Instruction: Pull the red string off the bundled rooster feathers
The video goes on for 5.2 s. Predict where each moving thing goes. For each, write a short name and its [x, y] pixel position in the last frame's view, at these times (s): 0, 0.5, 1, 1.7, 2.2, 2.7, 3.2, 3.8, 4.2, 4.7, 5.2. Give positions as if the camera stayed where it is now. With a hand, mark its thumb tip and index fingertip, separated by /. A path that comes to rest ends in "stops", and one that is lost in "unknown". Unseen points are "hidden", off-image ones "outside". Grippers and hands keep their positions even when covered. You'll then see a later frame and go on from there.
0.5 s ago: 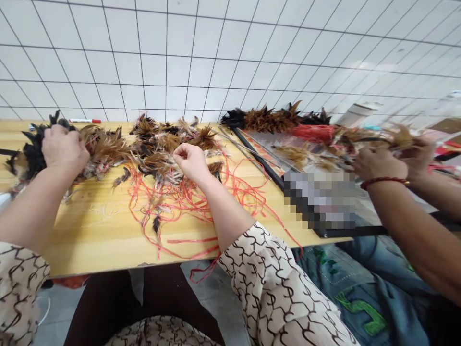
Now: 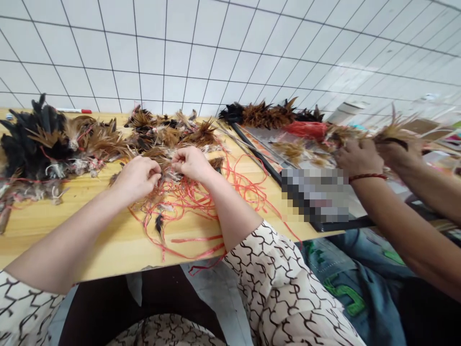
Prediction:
brown and black feather bunch: [164, 163] [161, 170] [152, 163] [154, 158] [157, 160] [154, 154] [154, 158] [146, 157] [146, 157] [148, 156] [154, 160]
left hand: [159, 175]/[159, 179] [157, 181]/[158, 186] [161, 171]/[151, 172] [160, 169]/[161, 173] [152, 170]/[157, 173] [152, 161]/[149, 164] [154, 167]/[151, 170] [145, 163]/[143, 164] [146, 161]/[144, 163] [151, 162]/[148, 165] [156, 170]/[154, 170]
right hand: [174, 166]/[172, 169] [165, 170]/[168, 175] [148, 166]/[158, 167] [149, 160]/[161, 162] [154, 155]/[167, 159] [152, 156]/[166, 163] [151, 156]/[163, 162] [164, 178]/[170, 178] [167, 171]/[168, 174] [154, 160]/[163, 166] [151, 161]/[160, 163]

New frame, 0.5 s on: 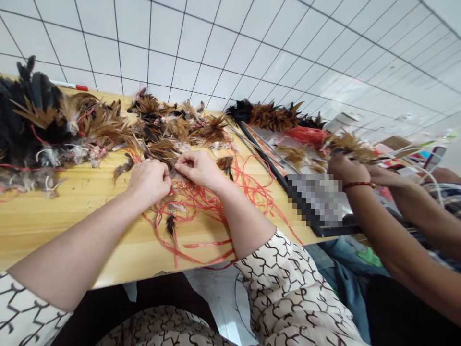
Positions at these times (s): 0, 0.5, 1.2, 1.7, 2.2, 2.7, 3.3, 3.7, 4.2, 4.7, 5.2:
brown and black feather bunch: [171, 165] [167, 159] [169, 153] [171, 155] [169, 148] [169, 153] [159, 151] [158, 150] [162, 151] [168, 155] [174, 152]
short red string: hidden hidden hidden hidden hidden hidden hidden hidden [176, 147] [176, 152] [176, 157]
left hand: [166, 177]/[167, 183] [176, 168]/[165, 169] [174, 166]/[175, 170] [164, 166]/[169, 170] [165, 156]/[163, 159] [167, 163]/[165, 167] [156, 157]/[157, 158] [157, 155]/[157, 158] [163, 157]/[162, 160] [168, 166]/[168, 167] [166, 166]/[167, 174]
right hand: [176, 166]/[179, 171] [165, 162]/[172, 164] [166, 156]/[175, 158] [171, 150]/[182, 155] [170, 151]/[182, 160] [169, 151]/[178, 158] [173, 174]/[179, 175] [178, 167]/[179, 170] [171, 156]/[178, 163] [166, 157]/[174, 158] [174, 156]/[178, 157]

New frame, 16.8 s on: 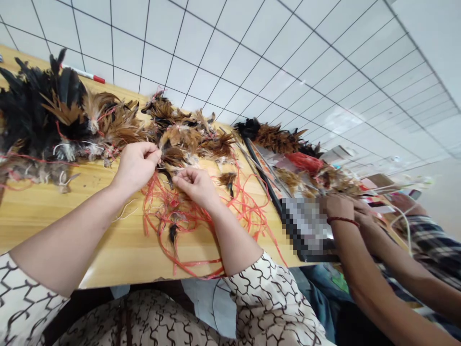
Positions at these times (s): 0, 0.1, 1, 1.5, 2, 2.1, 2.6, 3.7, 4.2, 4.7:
brown and black feather bunch: [169, 142] [169, 143] [179, 154] [182, 162] [183, 160] [182, 158] [172, 153] [194, 165] [183, 166] [168, 152]
left hand: [159, 154]/[160, 163] [161, 155]/[161, 164] [175, 164]/[172, 170] [183, 172]/[176, 177] [186, 173]/[175, 178] [182, 173]/[174, 177] [172, 170]/[171, 171] [187, 179]/[181, 189] [173, 172]/[170, 183] [167, 161]/[171, 165]
right hand: [170, 176]/[179, 182] [166, 178]/[177, 183] [178, 165]/[189, 172] [175, 166]/[186, 171] [176, 165]/[184, 172] [180, 162]/[185, 170] [171, 174]/[176, 176] [187, 166]/[185, 171] [191, 158]/[196, 165] [178, 172]/[175, 173]

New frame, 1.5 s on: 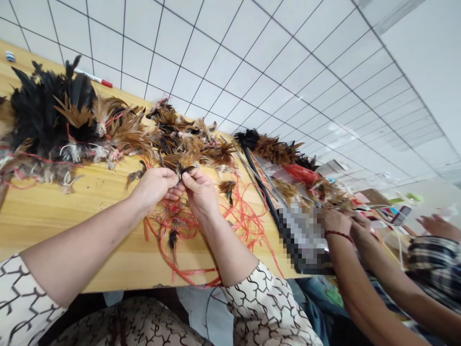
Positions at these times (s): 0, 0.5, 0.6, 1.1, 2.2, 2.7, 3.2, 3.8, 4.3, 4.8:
brown and black feather bunch: [185, 168] [187, 167] [185, 165] [176, 160] [197, 172] [186, 172] [172, 158] [169, 154] [177, 161] [183, 159]
left hand: [186, 179]/[179, 183] [188, 180]/[178, 184] [185, 180]/[177, 183] [175, 176]/[175, 177] [189, 185]/[183, 195] [176, 178]/[172, 189] [170, 167]/[175, 171] [169, 164]/[172, 170] [173, 170]/[179, 175] [176, 169]/[179, 176]
right hand: [179, 173]/[188, 177] [179, 171]/[187, 178] [184, 169]/[188, 177] [175, 180]/[178, 182] [191, 173]/[188, 178] [194, 165]/[198, 172] [180, 178]/[176, 178] [181, 175]/[180, 178] [188, 168]/[196, 178] [183, 174]/[190, 177]

